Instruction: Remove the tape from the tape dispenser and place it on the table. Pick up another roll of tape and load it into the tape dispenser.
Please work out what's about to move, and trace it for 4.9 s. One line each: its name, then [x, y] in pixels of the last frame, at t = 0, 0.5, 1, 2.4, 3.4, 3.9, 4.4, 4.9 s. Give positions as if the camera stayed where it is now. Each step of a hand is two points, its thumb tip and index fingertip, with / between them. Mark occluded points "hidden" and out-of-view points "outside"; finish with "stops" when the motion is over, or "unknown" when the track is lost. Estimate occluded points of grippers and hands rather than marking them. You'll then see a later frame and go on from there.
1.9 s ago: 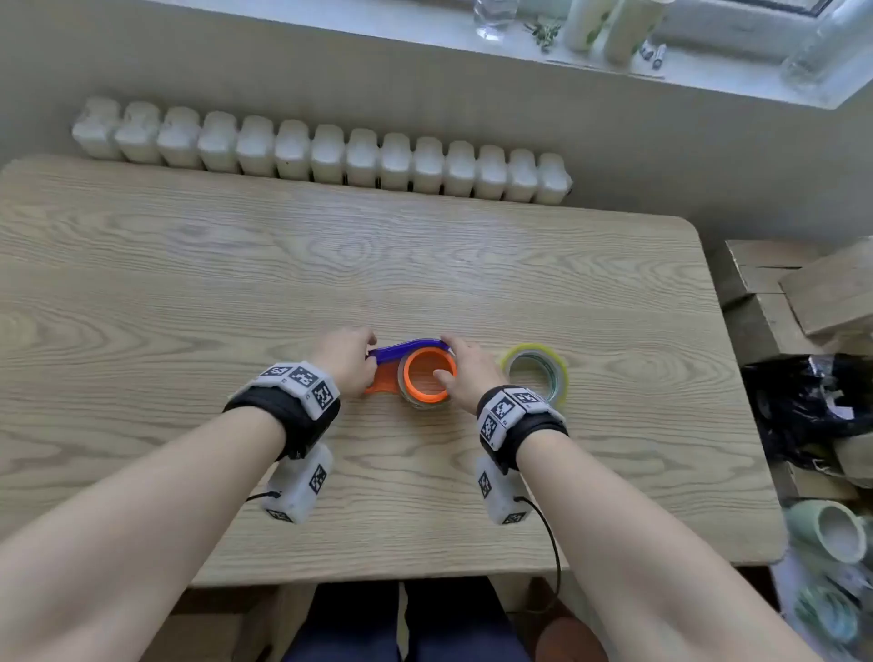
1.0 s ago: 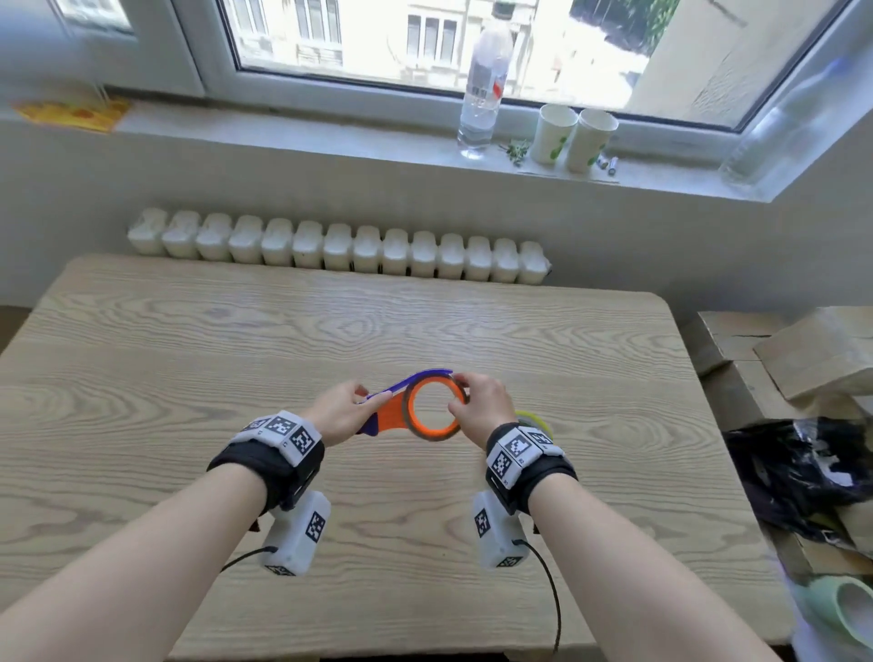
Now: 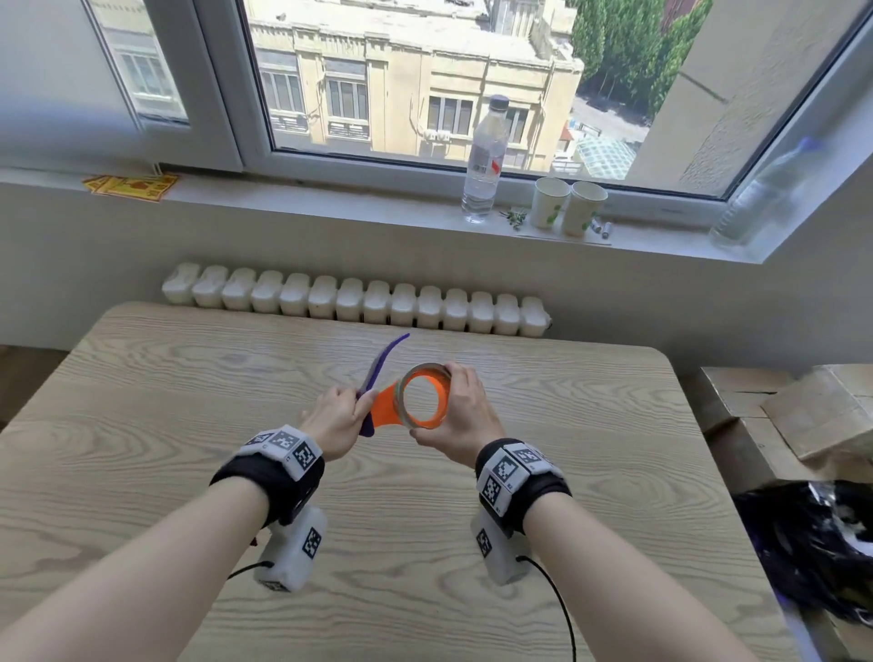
orange and purple tape dispenser: [394, 399] [345, 410] [346, 434] [432, 453] [434, 415] [440, 434] [458, 406] [475, 368]
thin grayish tape roll: [424, 397] [440, 410] [412, 473] [417, 480] stops
yellow tape roll: [494, 481] [494, 481] [494, 481] [543, 437] [466, 408] [474, 445] [479, 441] [471, 401]
left hand: [373, 389]/[362, 406] [315, 401]/[314, 417] [315, 421]/[315, 444] [411, 438]/[411, 434] [418, 403]/[429, 394] [425, 417]/[443, 407] [389, 359]/[398, 369] [468, 424]/[465, 403]
right hand: [412, 430]/[446, 363] [421, 436]/[462, 385] [397, 497]/[431, 448] [501, 464]/[549, 426] [442, 443]/[475, 374] [470, 417]/[459, 383] [488, 419]/[491, 413] [476, 412]/[467, 415]

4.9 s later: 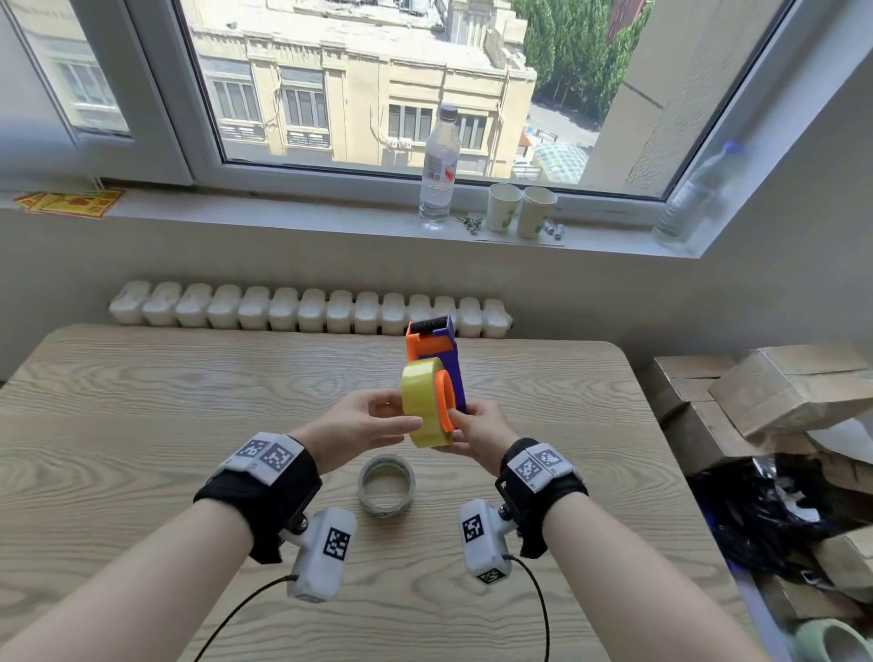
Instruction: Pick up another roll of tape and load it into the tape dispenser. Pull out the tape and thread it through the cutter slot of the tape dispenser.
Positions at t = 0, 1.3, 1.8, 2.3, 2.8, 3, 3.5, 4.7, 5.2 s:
orange and purple tape dispenser: [436, 371] [409, 327] [414, 363] [395, 358] [403, 341] [408, 338] [406, 346] [404, 358] [396, 368]
yellow tape roll: [426, 403] [409, 369] [401, 371] [403, 376] [407, 366] [408, 367] [411, 372] stops
left hand: [428, 425]/[427, 406] [409, 400]/[411, 367] [399, 353]/[412, 359] [391, 364]/[407, 370] [388, 363]/[404, 366] [390, 363]/[406, 369] [391, 369]/[404, 373] [393, 365]/[406, 370] [413, 382]/[416, 371]
right hand: [439, 414]/[432, 417] [423, 350]/[420, 325] [398, 388]/[413, 327] [413, 358]/[417, 330] [399, 384]/[412, 360] [410, 356]/[405, 369] [408, 366]/[406, 366] [410, 370]/[407, 365] [417, 349]/[409, 367]

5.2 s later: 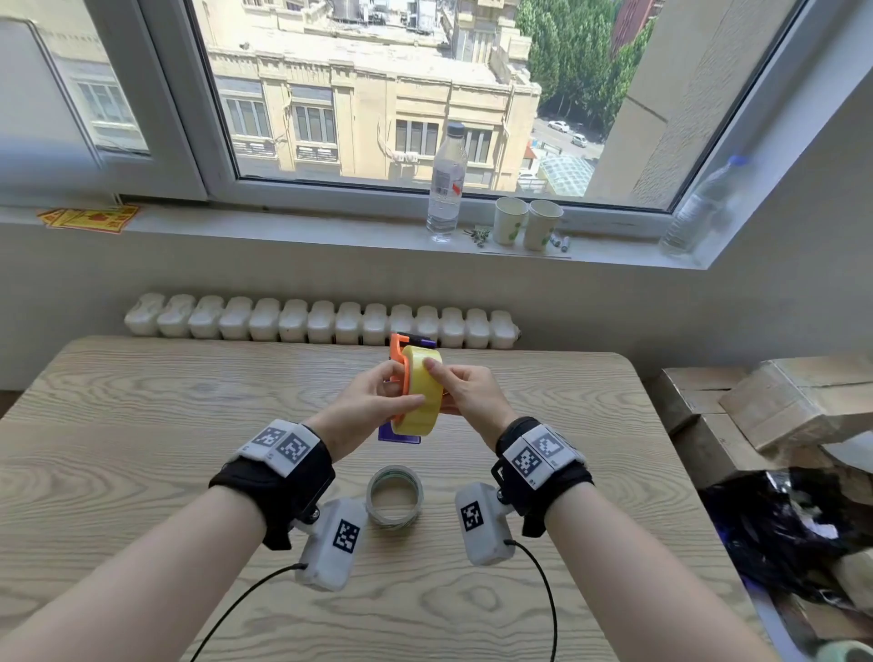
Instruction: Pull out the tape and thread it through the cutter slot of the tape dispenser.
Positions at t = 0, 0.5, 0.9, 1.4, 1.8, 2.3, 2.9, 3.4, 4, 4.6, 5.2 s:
orange and purple tape dispenser: [405, 379] [411, 392] [412, 414] [409, 446] [407, 452] [405, 453] [401, 457] [403, 444] [398, 420] [405, 441] [406, 439]
yellow tape roll: [420, 390] [416, 397] [408, 407] [404, 424] [402, 428] [400, 428] [392, 436] [394, 429] [394, 422] [395, 428] [401, 429]
left hand: [423, 393]/[425, 382] [417, 394]/[426, 379] [408, 395]/[426, 386] [399, 402]/[418, 400] [398, 406]/[418, 407] [394, 404]/[412, 407] [405, 399]/[398, 415] [404, 386]/[398, 402] [415, 398]/[397, 408] [399, 417]/[403, 414] [411, 415]/[406, 411]
right hand: [426, 360]/[418, 378] [417, 373]/[413, 363] [425, 375]/[418, 377] [427, 382]/[424, 383] [423, 385]/[417, 388] [425, 395]/[426, 395] [416, 393]/[413, 398] [408, 398]/[415, 376] [420, 387]/[421, 390] [426, 388]/[424, 390] [436, 420]/[412, 391]

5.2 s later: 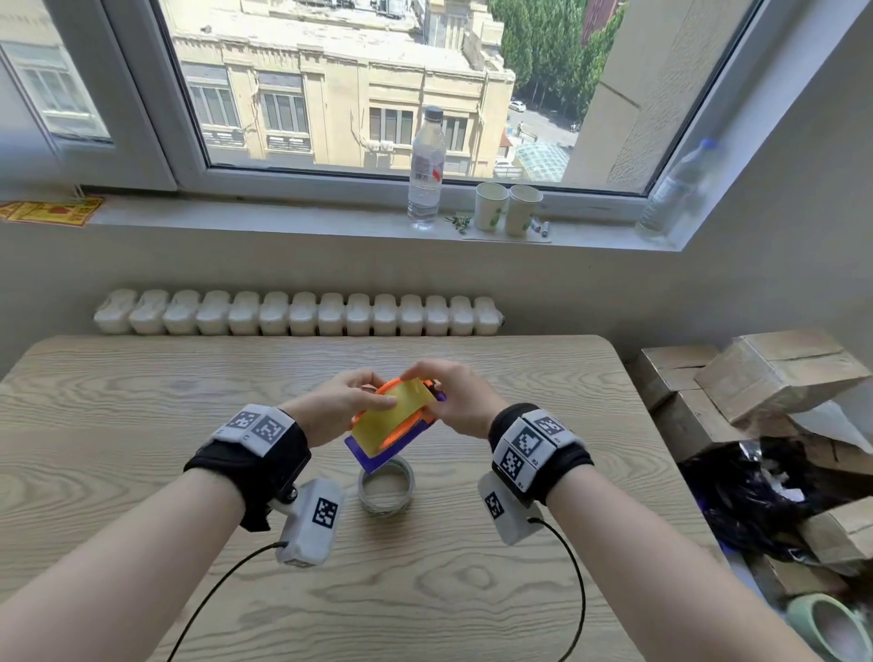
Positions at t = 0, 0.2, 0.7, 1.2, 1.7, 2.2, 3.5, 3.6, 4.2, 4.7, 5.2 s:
orange and purple tape dispenser: [397, 426] [383, 419] [376, 417] [364, 379] [393, 349] [387, 348] [397, 361] [397, 368] [403, 381] [405, 386] [403, 409]
yellow tape roll: [391, 416] [392, 421] [413, 428] [442, 377] [422, 368] [413, 368] [393, 385] [393, 390] [388, 402] [383, 405] [373, 428]
left hand: [401, 402]/[396, 397] [379, 380]/[382, 390] [367, 393]/[369, 382] [364, 403]/[364, 367] [382, 409]/[392, 375] [379, 407]/[387, 371] [419, 404]/[413, 378] [420, 399]/[417, 382] [401, 374]/[409, 389] [402, 390]/[402, 401] [395, 406]/[395, 413]
right hand: [427, 405]/[401, 378] [427, 412]/[406, 388] [445, 416]/[423, 395] [446, 381]/[469, 365] [412, 364]/[443, 356] [405, 382]/[421, 355] [404, 362]/[406, 362] [408, 358]/[409, 360] [422, 338]/[423, 342] [436, 334]/[435, 338] [443, 346]/[450, 357]

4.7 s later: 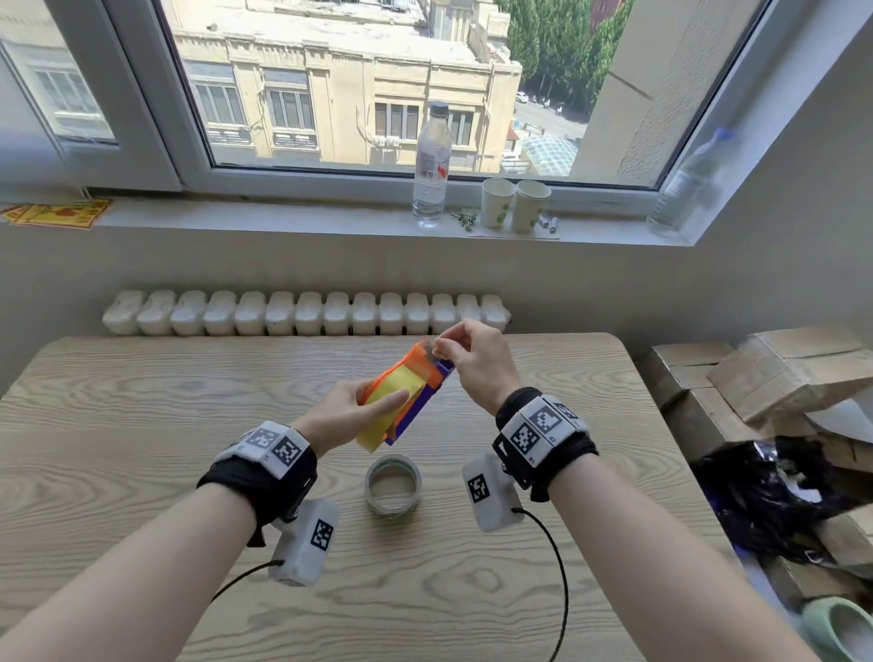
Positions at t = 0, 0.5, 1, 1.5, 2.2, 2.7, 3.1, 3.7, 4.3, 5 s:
orange and purple tape dispenser: [411, 389] [409, 412] [425, 415] [431, 416] [432, 390] [433, 395] [432, 400] [433, 367] [441, 375] [471, 401]
yellow tape roll: [389, 408] [379, 432] [390, 428] [394, 427] [399, 409] [400, 414] [400, 417] [402, 388] [424, 403] [464, 428]
left hand: [408, 393]/[407, 404] [400, 411]/[401, 415] [417, 425]/[413, 425] [419, 428]/[415, 423] [424, 412]/[423, 403] [425, 420]/[421, 409] [418, 417]/[420, 411] [414, 364]/[413, 375] [425, 385]/[416, 371] [459, 417]/[434, 415]
right hand: [442, 335]/[441, 340] [449, 347]/[456, 359] [463, 349]/[470, 361] [471, 359]/[476, 372] [474, 344]/[475, 358] [471, 349]/[476, 354] [467, 342]/[475, 357] [419, 390]/[436, 369] [438, 383]/[451, 377] [481, 424]/[482, 397]

